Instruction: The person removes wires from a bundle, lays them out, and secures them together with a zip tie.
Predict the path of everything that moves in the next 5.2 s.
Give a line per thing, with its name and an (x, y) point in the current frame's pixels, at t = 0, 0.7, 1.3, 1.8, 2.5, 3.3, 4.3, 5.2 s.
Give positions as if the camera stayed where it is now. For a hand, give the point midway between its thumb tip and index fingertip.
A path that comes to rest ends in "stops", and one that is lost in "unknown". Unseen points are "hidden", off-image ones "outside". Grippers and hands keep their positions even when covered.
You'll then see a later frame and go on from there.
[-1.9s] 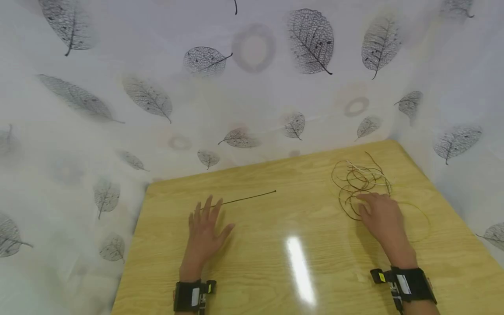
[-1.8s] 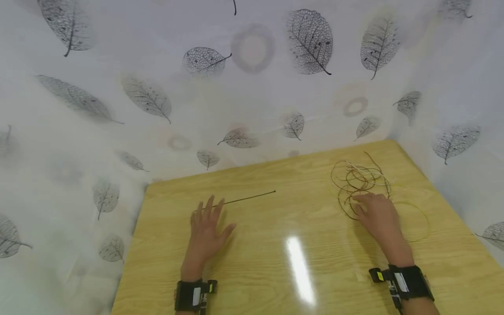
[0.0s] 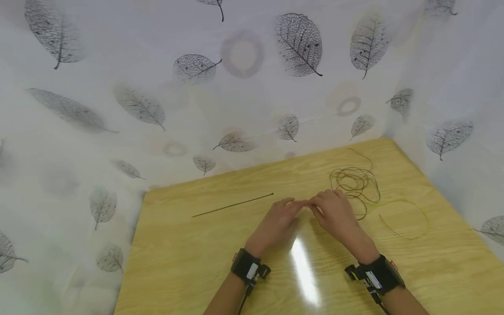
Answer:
yellow wire: (339, 188) (325, 195) (314, 193) (301, 192) (273, 213) (257, 228) (262, 242) (269, 241)
white wire: (351, 182) (337, 186) (322, 199) stops
red wire: (354, 179) (341, 181) (320, 192) (310, 192) stops
brown wire: (358, 190) (352, 193) (330, 210) stops
left hand: (302, 211) (289, 212) (270, 201) (247, 199) (188, 228) (166, 246) (165, 253) (176, 238)
right hand: (310, 207) (317, 207) (330, 201) (340, 192) (330, 207) (328, 220) (336, 239) (335, 216)

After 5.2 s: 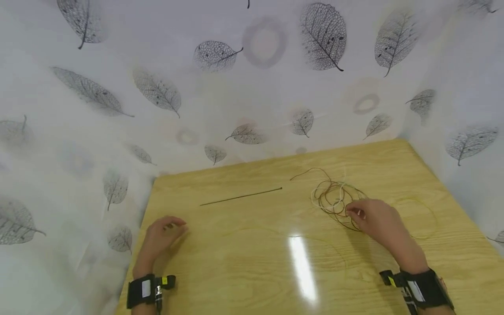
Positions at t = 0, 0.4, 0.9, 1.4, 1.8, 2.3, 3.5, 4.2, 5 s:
white wire: (332, 199) (322, 195) (320, 193) (317, 193) (325, 183) (322, 177) (276, 194) (263, 225) (261, 224)
left hand: (186, 226) (240, 209) (292, 205) (314, 193) (302, 184) (282, 175) (206, 201) (183, 234) (191, 240)
right hand: (346, 214) (319, 208) (319, 199) (318, 193) (333, 186) (345, 179) (342, 190) (335, 221) (324, 238)

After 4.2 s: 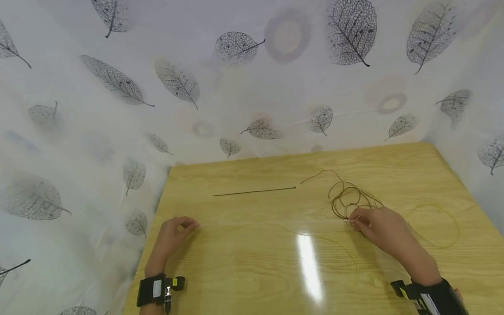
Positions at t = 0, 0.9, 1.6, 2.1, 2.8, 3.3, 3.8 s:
left hand: (196, 225) (204, 231) (208, 232) (211, 230) (224, 227) (269, 202) (305, 181)
right hand: (351, 223) (338, 240) (330, 233) (329, 230) (340, 211) (327, 178) (319, 178)

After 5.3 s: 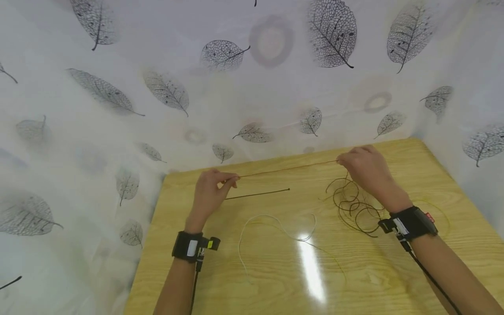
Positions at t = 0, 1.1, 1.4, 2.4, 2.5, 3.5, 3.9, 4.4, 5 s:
red wire: (319, 164) (278, 169) (277, 168) (273, 213) (274, 222) (272, 214) (274, 213) (279, 212) (279, 212)
brown wire: (358, 206) (355, 193) (362, 190) stops
dark brown wire: hidden (354, 187) (362, 184) (362, 180) stops
left hand: (237, 179) (185, 193) (182, 191) (181, 226) (184, 232) (197, 244) (199, 239) (200, 231) (248, 200)
right hand: (340, 163) (354, 154) (361, 151) (353, 203) (349, 214) (333, 229) (342, 218) (358, 193) (344, 197)

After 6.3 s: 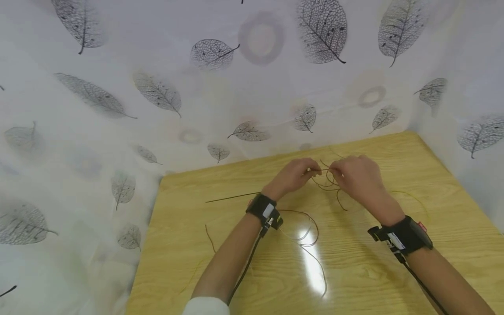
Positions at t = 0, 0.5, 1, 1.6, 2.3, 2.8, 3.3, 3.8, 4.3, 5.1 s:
brown wire: (330, 174) (332, 165) (341, 155) (347, 152) (323, 157) (284, 183) (270, 210) (271, 217) (268, 213) (266, 215)
dark brown wire: (333, 181) (324, 182) (319, 166) (313, 163) (308, 175) stops
yellow wire: (346, 171) (336, 179) (336, 177) (333, 174) (342, 177) stops
left hand: (319, 174) (301, 167) (289, 160) (284, 155) (239, 163) (199, 198) (190, 224) (194, 231) (198, 234) (203, 237)
right hand: (332, 170) (347, 167) (369, 155) (387, 152) (392, 155) (354, 177) (336, 201) (329, 213) (320, 218) (322, 216)

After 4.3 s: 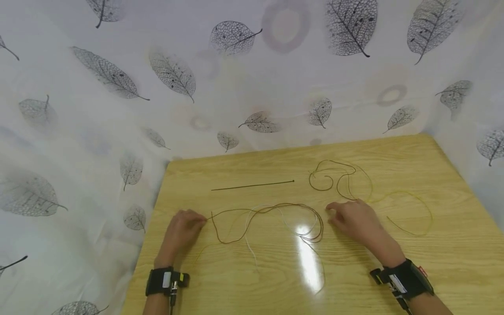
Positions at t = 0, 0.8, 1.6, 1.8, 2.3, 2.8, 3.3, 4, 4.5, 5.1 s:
dark brown wire: (337, 169) (337, 169) (337, 169) (337, 169) (337, 169) (337, 169) (337, 169) (359, 176) (371, 176) (354, 172)
yellow wire: (360, 172) (360, 172) (360, 172) (360, 172) (367, 171) (370, 172) (368, 172) (334, 160) (325, 157) (293, 166)
left hand: (205, 223) (209, 226) (256, 185) (277, 184) (301, 182) (307, 175) (306, 174) (268, 162) (246, 161) (218, 178)
right hand: (329, 215) (331, 214) (325, 179) (317, 176) (309, 178) (308, 175) (310, 176) (346, 163) (360, 156) (350, 159)

